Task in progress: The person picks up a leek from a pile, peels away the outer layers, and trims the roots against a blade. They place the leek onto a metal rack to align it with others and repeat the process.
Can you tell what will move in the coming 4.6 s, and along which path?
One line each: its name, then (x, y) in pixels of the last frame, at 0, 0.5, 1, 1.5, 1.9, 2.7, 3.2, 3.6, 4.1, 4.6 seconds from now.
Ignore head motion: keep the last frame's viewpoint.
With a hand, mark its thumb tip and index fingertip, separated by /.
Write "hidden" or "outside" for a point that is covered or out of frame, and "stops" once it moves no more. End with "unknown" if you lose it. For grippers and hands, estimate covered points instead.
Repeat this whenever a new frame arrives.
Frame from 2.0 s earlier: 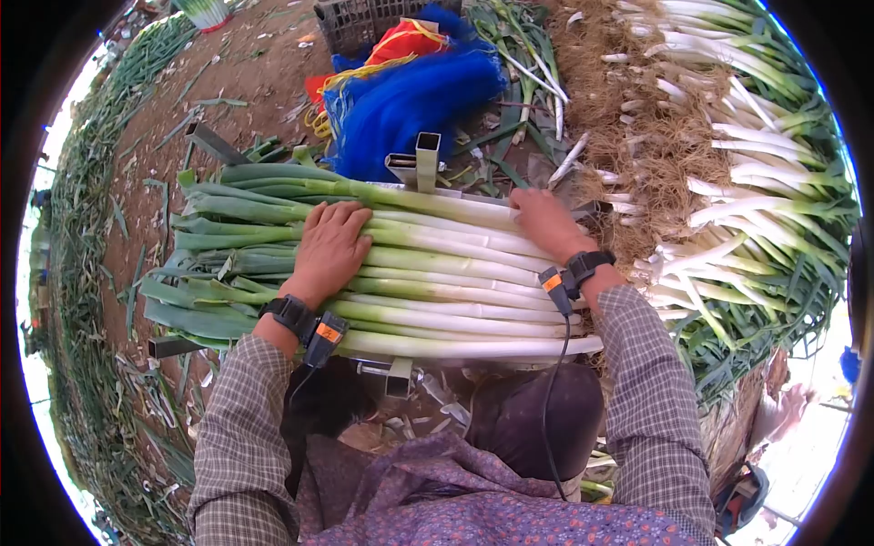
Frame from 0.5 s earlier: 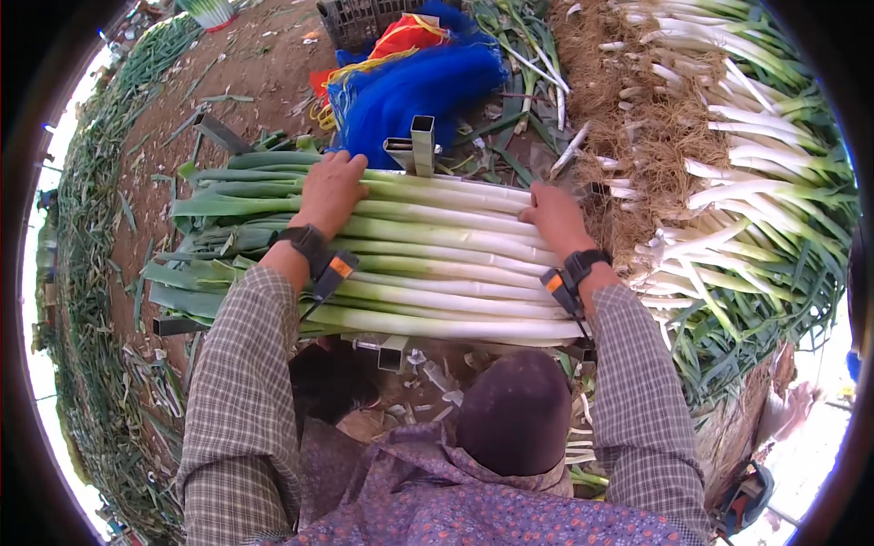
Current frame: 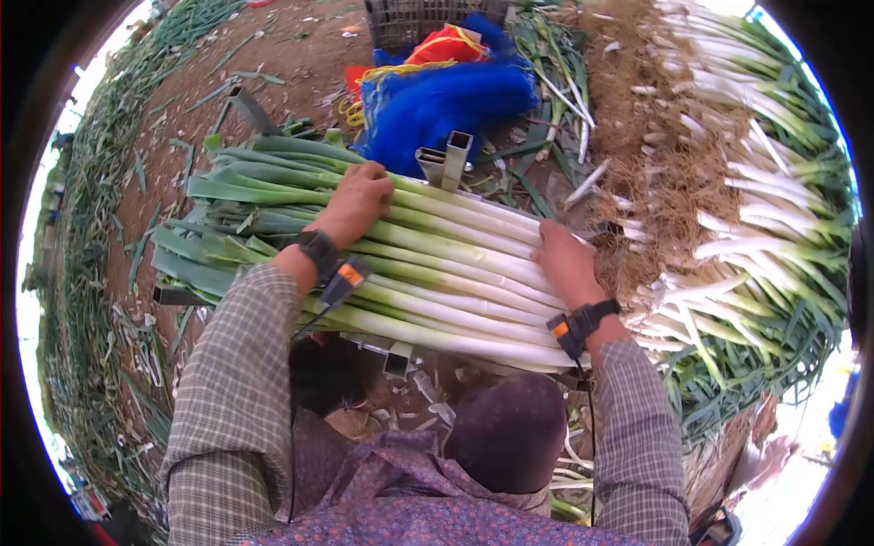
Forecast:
thick leek with white stem: (407, 197) (424, 189) (424, 189) (424, 189) (424, 189) (424, 189) hidden hidden hidden hidden
leek with long pale green neck: hidden hidden hidden (742, 397) (716, 361) (718, 483) (428, 192) (426, 232) (391, 230) (397, 223)
torn green leek leaf: hidden hidden hidden hidden hidden hidden hidden (372, 180) (359, 171) (244, 82)
left hand: (383, 206)/(386, 198) (369, 239)/(374, 227) (370, 237)/(373, 221) (360, 235)/(373, 220) (353, 230)/(370, 214) (364, 239)/(381, 223) (375, 253)/(384, 235) (374, 254)/(384, 238) (379, 231)/(378, 221) (237, 126)/(243, 105)
right hand: (534, 257)/(547, 239) (538, 258)/(548, 239) (535, 279)/(538, 269) (626, 393)/(622, 375) (698, 336)/(698, 333) (715, 474)/(715, 484) (498, 214)/(495, 178) (512, 261)/(499, 246) (505, 272)/(493, 261) (508, 270)/(496, 256)

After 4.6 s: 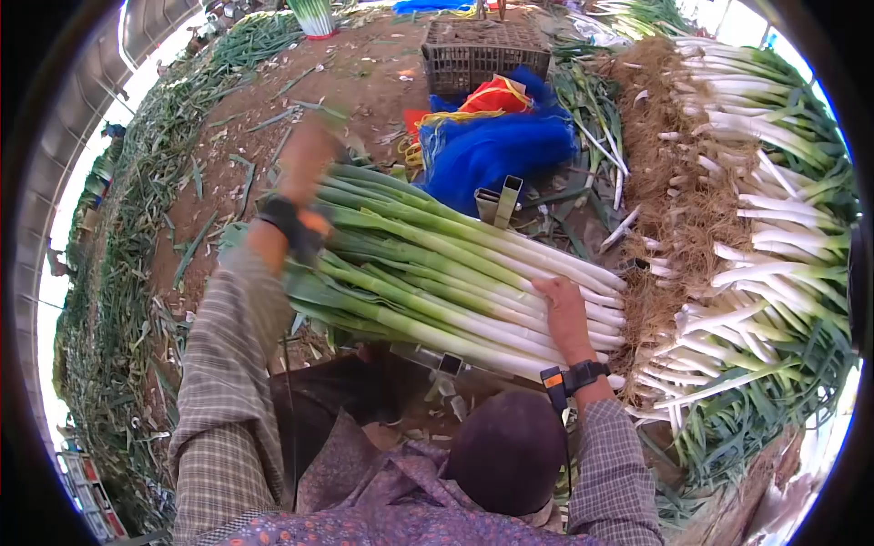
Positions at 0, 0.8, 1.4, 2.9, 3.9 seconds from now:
leek with long pale green neck: (453, 251) (474, 271) (474, 271) hidden hidden
straight slender leek: (759, 374) (744, 379) (756, 398) (465, 261) hidden
left hand: (318, 149)/(325, 131) (385, 245)/(397, 229) (395, 251)/(413, 230) (403, 242)/(411, 228) (404, 233)/(406, 227)
right hand: (547, 297)/(538, 283) (696, 395)/(699, 397) (734, 426)/(729, 422) (558, 290)/(556, 285) (744, 330)/(732, 320)

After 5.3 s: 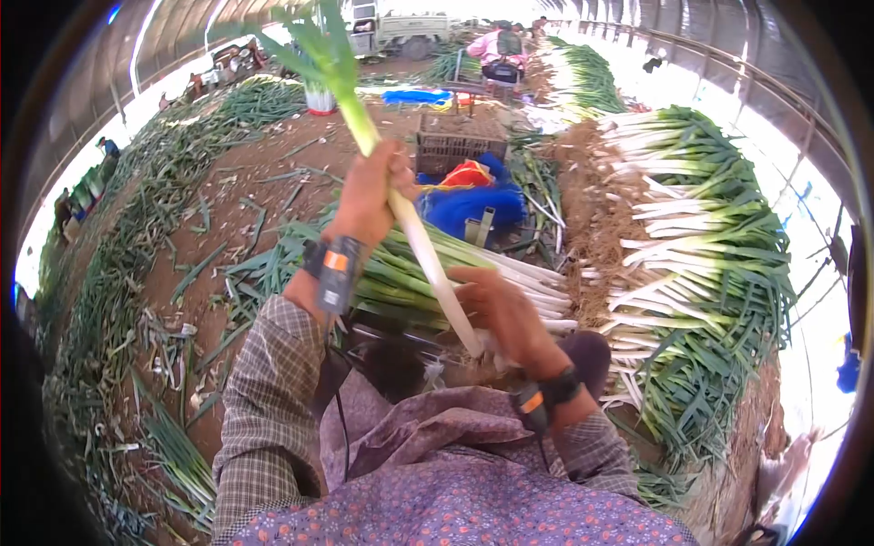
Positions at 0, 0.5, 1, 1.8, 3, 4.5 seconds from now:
large leek with fanned leaves: (384, 171) (302, 177) (326, 161) (377, 179) (440, 284) (456, 303)
left hand: (394, 143)/(402, 149) (295, 134)/(305, 138) (342, 149)/(354, 138) (423, 217)/(411, 208) (427, 280)/(442, 264) (432, 294)/(449, 283)
right hand: (477, 283)/(456, 276) (460, 338)/(464, 334) (480, 297)/(485, 293) (450, 293)/(451, 271) (549, 317)/(544, 312) (535, 326)/(529, 318)

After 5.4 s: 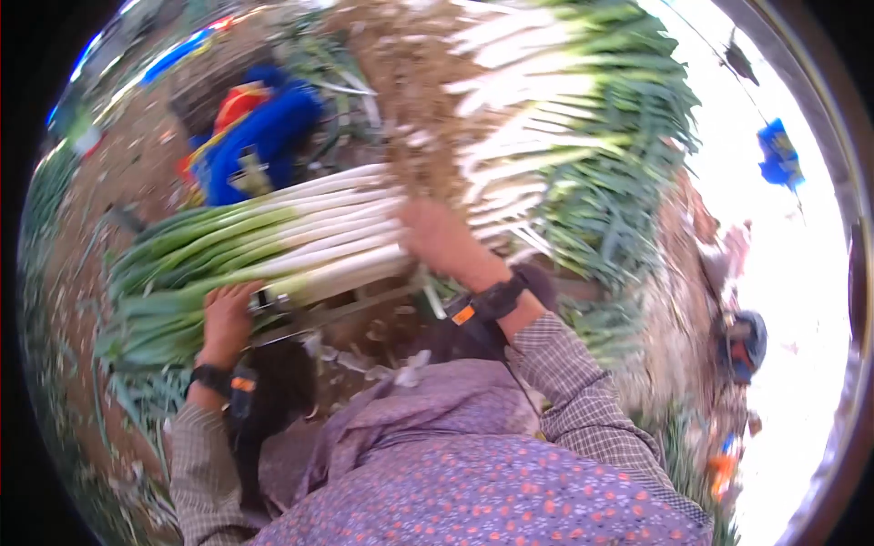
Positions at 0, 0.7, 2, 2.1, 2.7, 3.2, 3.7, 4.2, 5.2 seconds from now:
small bunch of thin leeks: hidden (549, 243) (588, 296) (579, 298) (567, 249) (590, 230) (230, 173) (225, 269) (236, 264)
left hand: (242, 313)/(258, 283) (239, 309)/(262, 284) (237, 305)/(256, 282) (231, 306)/(253, 284) (232, 310)/(255, 285) (237, 305)/(258, 285) (236, 309)/(256, 288) (236, 304)/(251, 288) (212, 280)/(216, 274)
right hand: (409, 239)/(396, 215) (522, 252)/(516, 252) (568, 316)/(566, 316) (558, 320)/(548, 321) (558, 249)/(549, 245) (574, 216)/(577, 207) (295, 175)/(276, 159) (319, 243)/(314, 236) (344, 257)/(339, 252)

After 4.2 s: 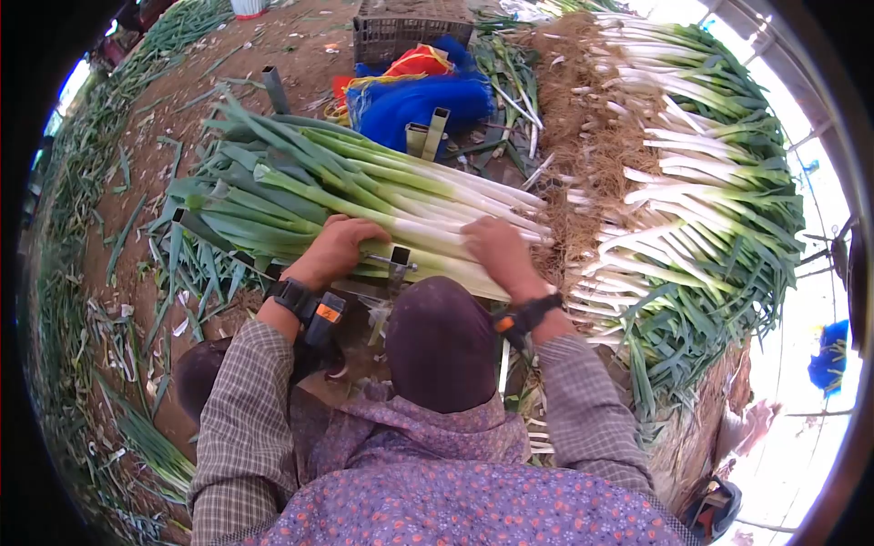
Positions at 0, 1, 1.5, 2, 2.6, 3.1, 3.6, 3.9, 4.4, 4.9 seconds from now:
left hand: (360, 244)/(385, 240) (354, 209)/(360, 205) (344, 226)/(346, 221) (347, 229)/(348, 226) (341, 234)/(348, 224) (358, 200)/(372, 187) (354, 186)/(361, 176) (355, 205)/(358, 199) (357, 215)/(357, 213) (360, 200)/(365, 186)
right hand: (472, 241)/(470, 231) (483, 265)/(480, 258) (471, 237)/(470, 224) (473, 245)/(467, 239) (482, 252)/(487, 243) (483, 253)/(481, 235) (487, 231)/(491, 223) (485, 247)/(487, 241) (463, 233)/(462, 224) (485, 250)/(479, 248)

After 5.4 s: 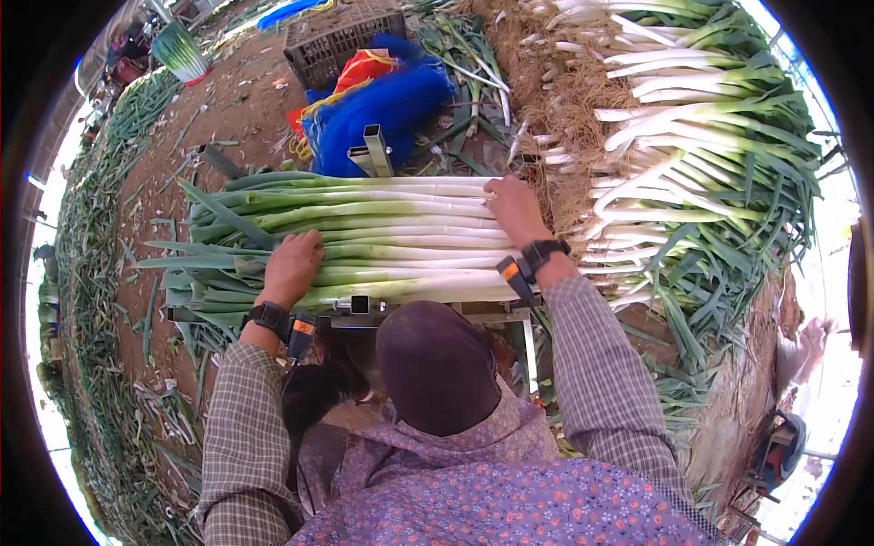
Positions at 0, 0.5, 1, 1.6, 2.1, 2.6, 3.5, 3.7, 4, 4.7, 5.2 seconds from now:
thin leek: hidden hidden hidden hidden hidden (647, 276) (704, 388) (732, 434) (719, 514) (758, 425) (686, 359)
thin leek: hidden hidden hidden hidden hidden hidden (694, 357) (738, 366) (682, 358) (682, 358) (683, 346)
left hand: (321, 253)/(316, 248) (318, 251)/(313, 247) (316, 252)/(311, 247) (216, 250)/(211, 240) (311, 256)/(309, 237) (308, 254)/(307, 237) (308, 251)/(307, 235) (308, 252)/(306, 235) (312, 252)/(308, 238) (306, 256)/(307, 236) (299, 258)/(304, 237)
right hand: (490, 199)/(489, 198) (543, 181)/(545, 178) (454, 241)/(452, 231) (441, 265)/(433, 251) (630, 287)/(628, 281) (632, 253)/(625, 253) (682, 444)/(695, 436) (707, 498)/(721, 488) unknown

